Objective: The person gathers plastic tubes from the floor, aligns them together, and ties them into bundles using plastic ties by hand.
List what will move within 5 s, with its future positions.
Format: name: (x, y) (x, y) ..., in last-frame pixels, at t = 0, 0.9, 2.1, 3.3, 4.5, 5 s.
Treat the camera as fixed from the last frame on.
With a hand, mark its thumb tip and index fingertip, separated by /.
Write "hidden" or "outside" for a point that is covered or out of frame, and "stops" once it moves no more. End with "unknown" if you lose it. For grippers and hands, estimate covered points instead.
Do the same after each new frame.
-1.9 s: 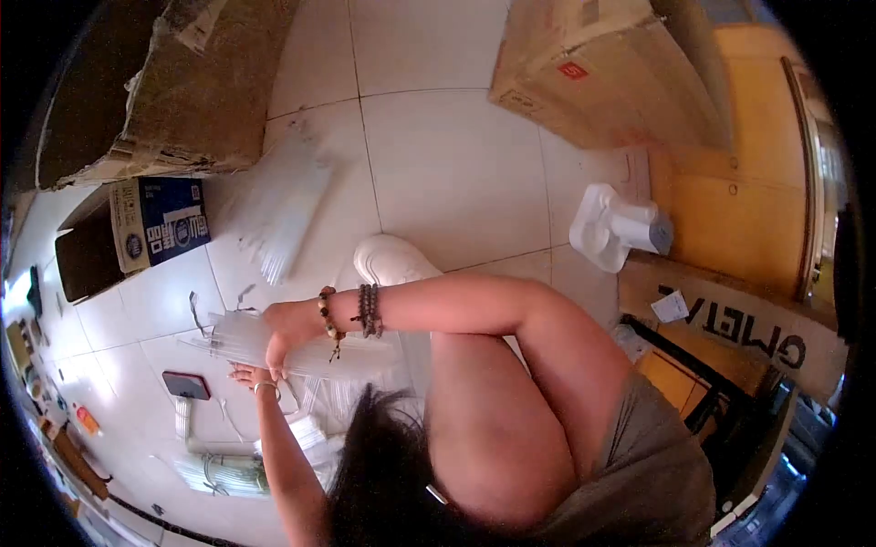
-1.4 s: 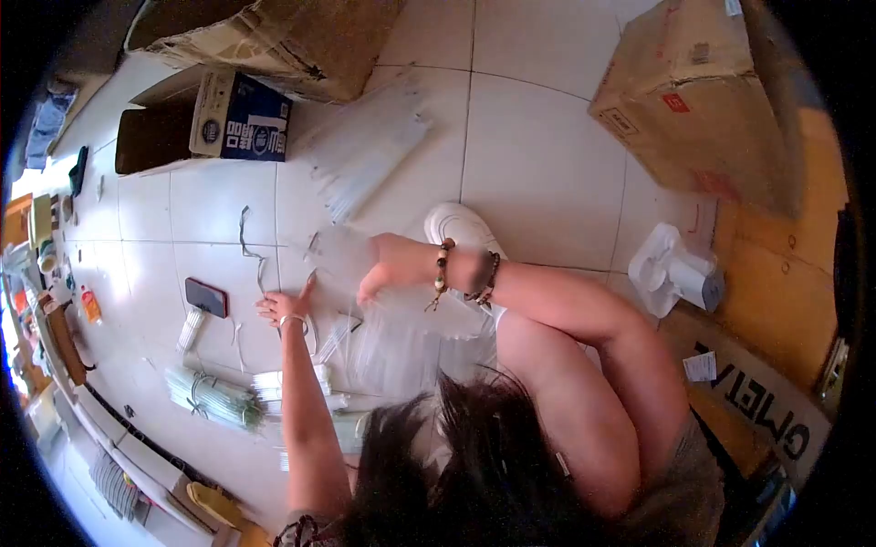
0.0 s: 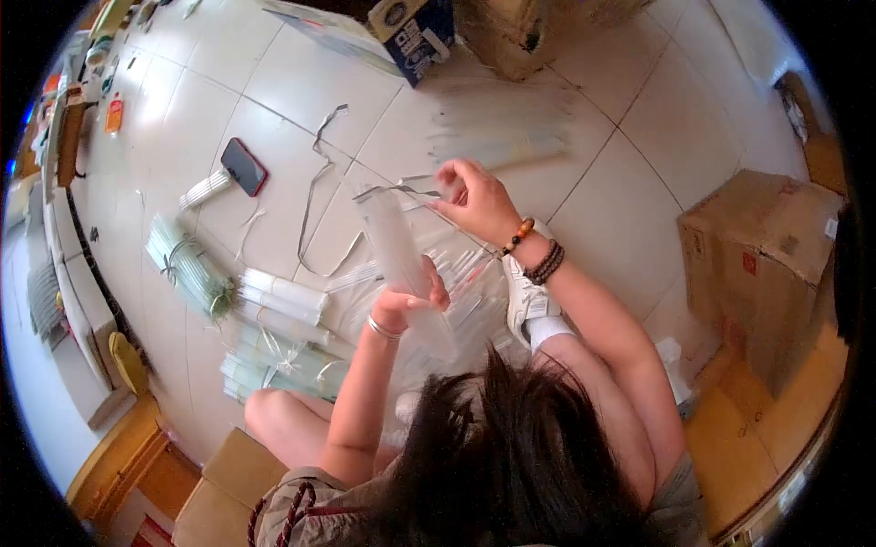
large bundle of clear plastic tubes: (404, 267) (291, 315) (327, 291) (297, 359) (267, 356) (264, 348)
long grey plastic tie: (312, 226) (361, 222) (361, 217) (288, 195) stops
small banded bundle of clear tubes: (285, 295) (285, 295) (285, 295) (268, 298) (229, 295) (207, 331)
left hand: (413, 301)/(432, 274) (325, 346)/(326, 323) (323, 286)/(325, 269) (298, 366)/(289, 336) (234, 366)/(229, 349) (231, 357)/(229, 334)
right hand: (431, 206)/(438, 167) (377, 86)/(367, 96) (330, 65)/(328, 66) (275, 286)/(287, 279) (215, 242)/(222, 255) (216, 262)/(220, 280)

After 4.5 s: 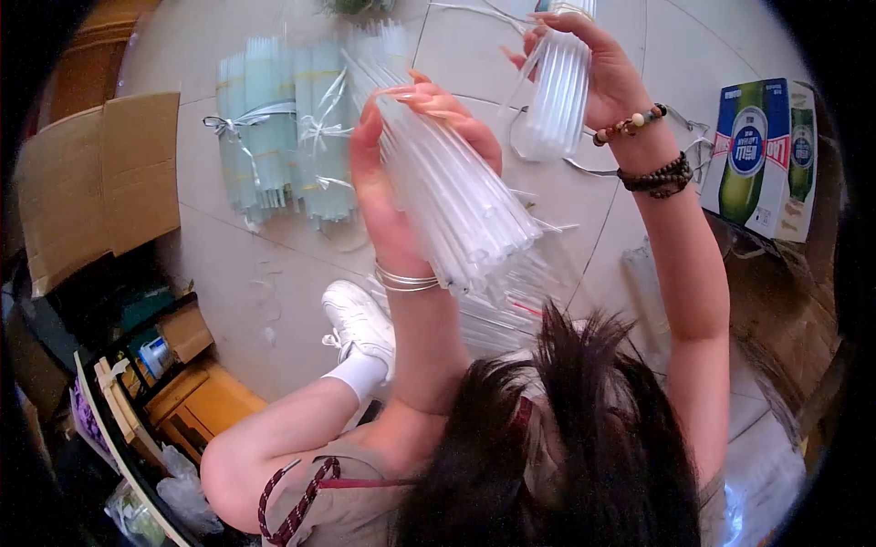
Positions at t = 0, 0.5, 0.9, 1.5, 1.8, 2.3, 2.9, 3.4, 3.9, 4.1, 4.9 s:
large bundle of clear plastic tubes: (438, 191) (444, 173) (414, 173) (394, 219) (405, 210) (407, 178) (395, 172) (324, 201) (355, 186) (411, 154) (461, 161)
small banded bundle of clear tubes: (558, 89) (611, 129) (596, 104) (500, 77) (500, 77) (500, 77) (500, 77) (500, 77) (564, 98) (585, 106) (628, 127)
pair of banded clear tube bundles: (387, 55) (387, 55) (387, 55) (387, 55) (387, 55) (387, 55) (387, 55) (387, 55) (433, 63) (576, 97) (559, 112)
single clear plastic tube: hidden hidden hidden hidden (356, 60) (447, 170) (460, 167) hidden hidden hidden hidden
left hand: (361, 114)/(394, 86) (388, 104)/(423, 74) (392, 145)/(417, 111) (392, 228)/(415, 193) (412, 240)/(431, 209) (416, 200)/(431, 166) (399, 194)/(420, 158) (319, 207)/(319, 171) (351, 196)/(354, 153) (416, 172)/(419, 130) (479, 174)/(479, 133)
right hand: (561, 8)/(529, 16) (565, 29)/(551, 47) (569, 115)/(583, 103) (411, 95)/(424, 122) (360, 63)/(366, 77) (415, 209)/(400, 181) (411, 235)/(407, 216) (364, 123)/(409, 57) (462, 82)/(438, 67) (587, 121)/(568, 91) (619, 131)/(653, 101)

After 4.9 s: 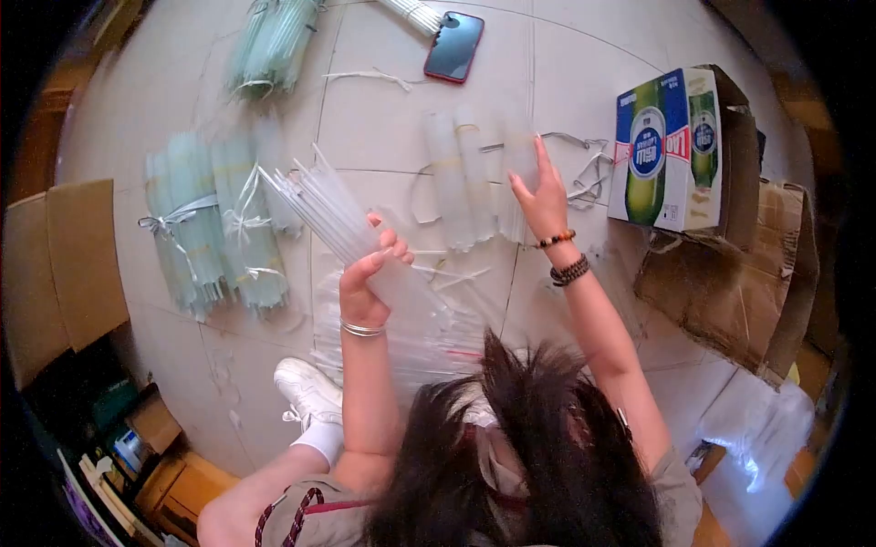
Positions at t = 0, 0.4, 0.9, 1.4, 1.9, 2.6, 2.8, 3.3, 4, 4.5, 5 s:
large bundle of clear plastic tubes: (363, 246) (310, 268) (272, 292) (303, 266) (459, 146) (466, 173) (473, 173) (485, 180) stops
long grey plastic tie: (578, 142) (578, 142) (578, 142) (578, 142) (578, 142) (578, 142) (578, 142) (578, 142) (575, 178) (568, 191) (569, 178)
small banded bundle of clear tubes: (278, 167) (278, 167) (265, 165) (320, 142) (506, 130) hidden hidden hidden hidden hidden hidden
left hand: (377, 259)/(374, 216) (307, 277)/(301, 239) (265, 308)/(262, 272) (319, 274)/(312, 238) (498, 178)/(473, 169) (488, 188)/(458, 163) (477, 181)/(460, 162) (467, 163)/(448, 147) stops
right hand: (511, 174)/(540, 137) (407, 163)/(416, 129) (265, 188)/(289, 161) (359, 172)/(337, 172) (513, 158)/(536, 136) (565, 208)/(548, 134) (568, 195)/(541, 144) (589, 163)/(583, 119) (589, 186)/(594, 172) (570, 186)/(589, 199) (566, 164)/(579, 157)

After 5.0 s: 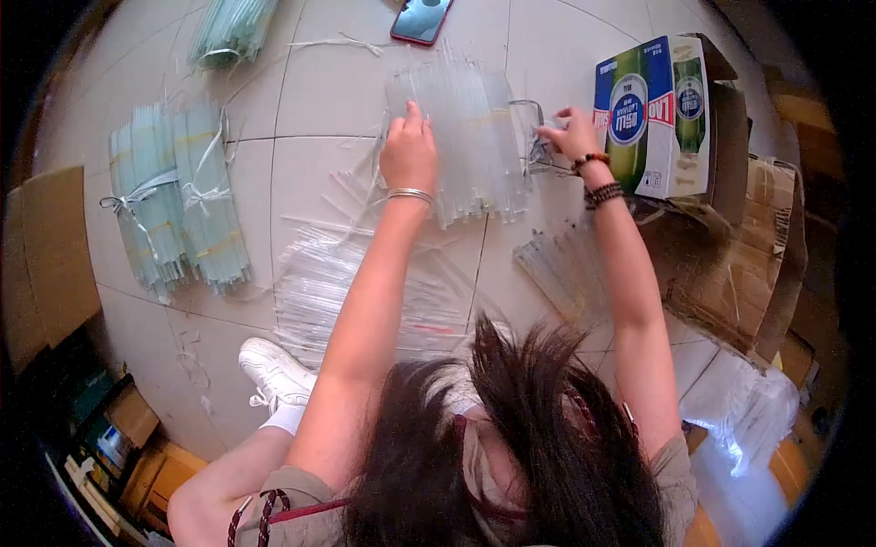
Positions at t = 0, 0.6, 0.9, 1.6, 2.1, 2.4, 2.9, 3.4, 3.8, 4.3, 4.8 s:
long grey plastic tie: (543, 144) (554, 136) (574, 117) (353, 152) (327, 133) (331, 114) (340, 115) (367, 113) (359, 118) (366, 131) (352, 133)
white plastic tie scrap: hidden hidden hidden (346, 170) (313, 183) (285, 179) (301, 120) (223, 149) (229, 141) stops
left hand: (428, 123)/(413, 104) (426, 122)/(411, 101) (426, 122)/(413, 103) (431, 141)/(425, 133) (370, 178)/(364, 175) (262, 207)/(249, 206) (361, 156)/(342, 128) (183, 195)/(191, 193) (352, 156)/(350, 148) (395, 164)/(376, 166) (361, 165)/(359, 148)
right hand: (540, 130)/(554, 123) (568, 112)/(571, 125) (622, 80)/(612, 68) (367, 109)/(349, 104) (351, 102)/(343, 102) (362, 80)/(353, 81) (357, 89)/(347, 90) (360, 93)/(353, 92) (357, 94)/(349, 94) (366, 112)/(355, 106) (371, 109)/(361, 102)

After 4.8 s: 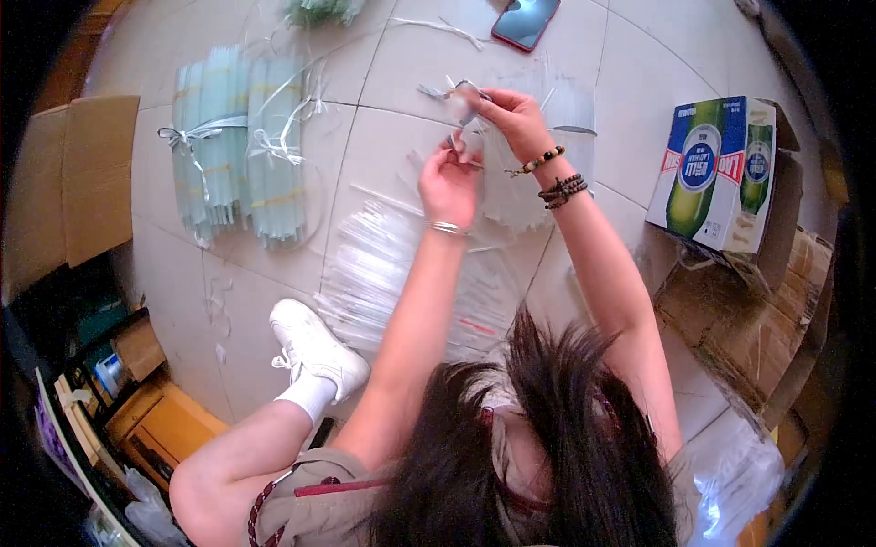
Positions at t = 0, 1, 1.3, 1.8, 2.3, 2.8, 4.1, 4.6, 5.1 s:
large bundle of clear plastic tubes: (534, 150) (534, 150) (534, 150) (534, 150) (543, 141) (537, 134) (545, 150) (559, 134) (554, 194)
long grey plastic tie: (465, 120) (490, 119) (562, 135) (567, 122) (568, 143) (616, 118) (630, 161) (617, 181) (609, 168)
left hand: (449, 152)/(452, 135) (510, 139)/(518, 149) (536, 134)/(526, 142) (574, 97)/(566, 84) (568, 170)/(493, 132) (575, 183)/(510, 132) (531, 172)/(546, 113) (521, 168)/(519, 112) (556, 239)/(554, 141)
right hand: (474, 100)/(463, 91) (502, 111)/(495, 103) (594, 117)/(589, 104) (566, 110)/(552, 116) (637, 118)/(616, 138) (634, 80)/(646, 136) (675, 88)/(682, 132) (690, 205)/(676, 243) (674, 86)/(682, 109)

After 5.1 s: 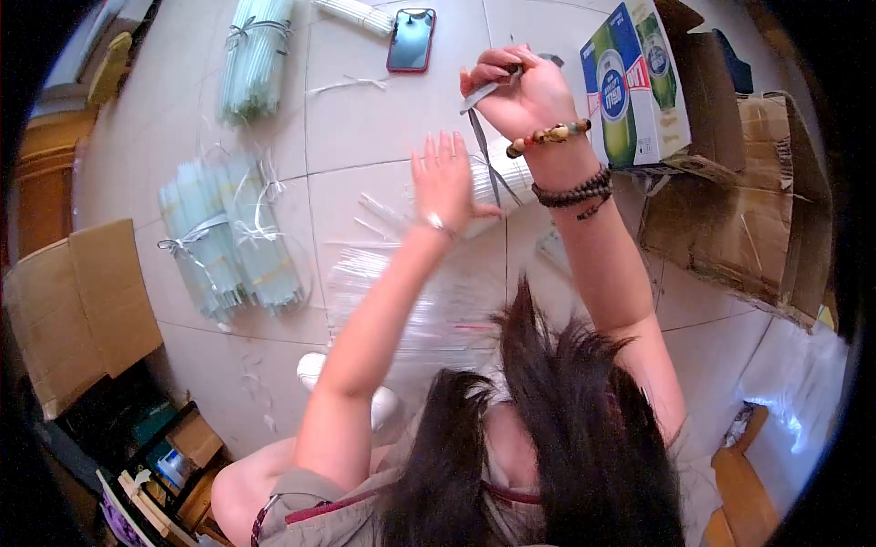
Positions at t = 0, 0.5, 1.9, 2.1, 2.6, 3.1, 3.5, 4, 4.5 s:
large bundle of clear plastic tubes: (482, 185) (468, 154) (490, 145) (490, 145) (490, 145) (496, 144) (508, 146) (533, 154) (497, 153)
long grey plastic tie: (482, 144) (466, 132) (507, 135) (495, 133) (546, 154) (505, 130) (520, 143) (526, 166) (495, 159)
left hand: (496, 223)/(456, 141) (467, 178)/(437, 124) (504, 137)/(502, 127) (512, 153)/(511, 147) (516, 149)/(522, 138) (495, 117)/(504, 121) (524, 132)/(523, 137) (510, 118)/(518, 128) (483, 86)/(479, 95)
right hand: (507, 40)/(519, 56) (491, 62)/(503, 90) (534, 134)/(549, 125) (503, 132)/(519, 125) (583, 139)/(570, 136) (473, 150)/(491, 108) (487, 169)/(501, 115) (599, 183)/(588, 200) (547, 177)/(534, 186)

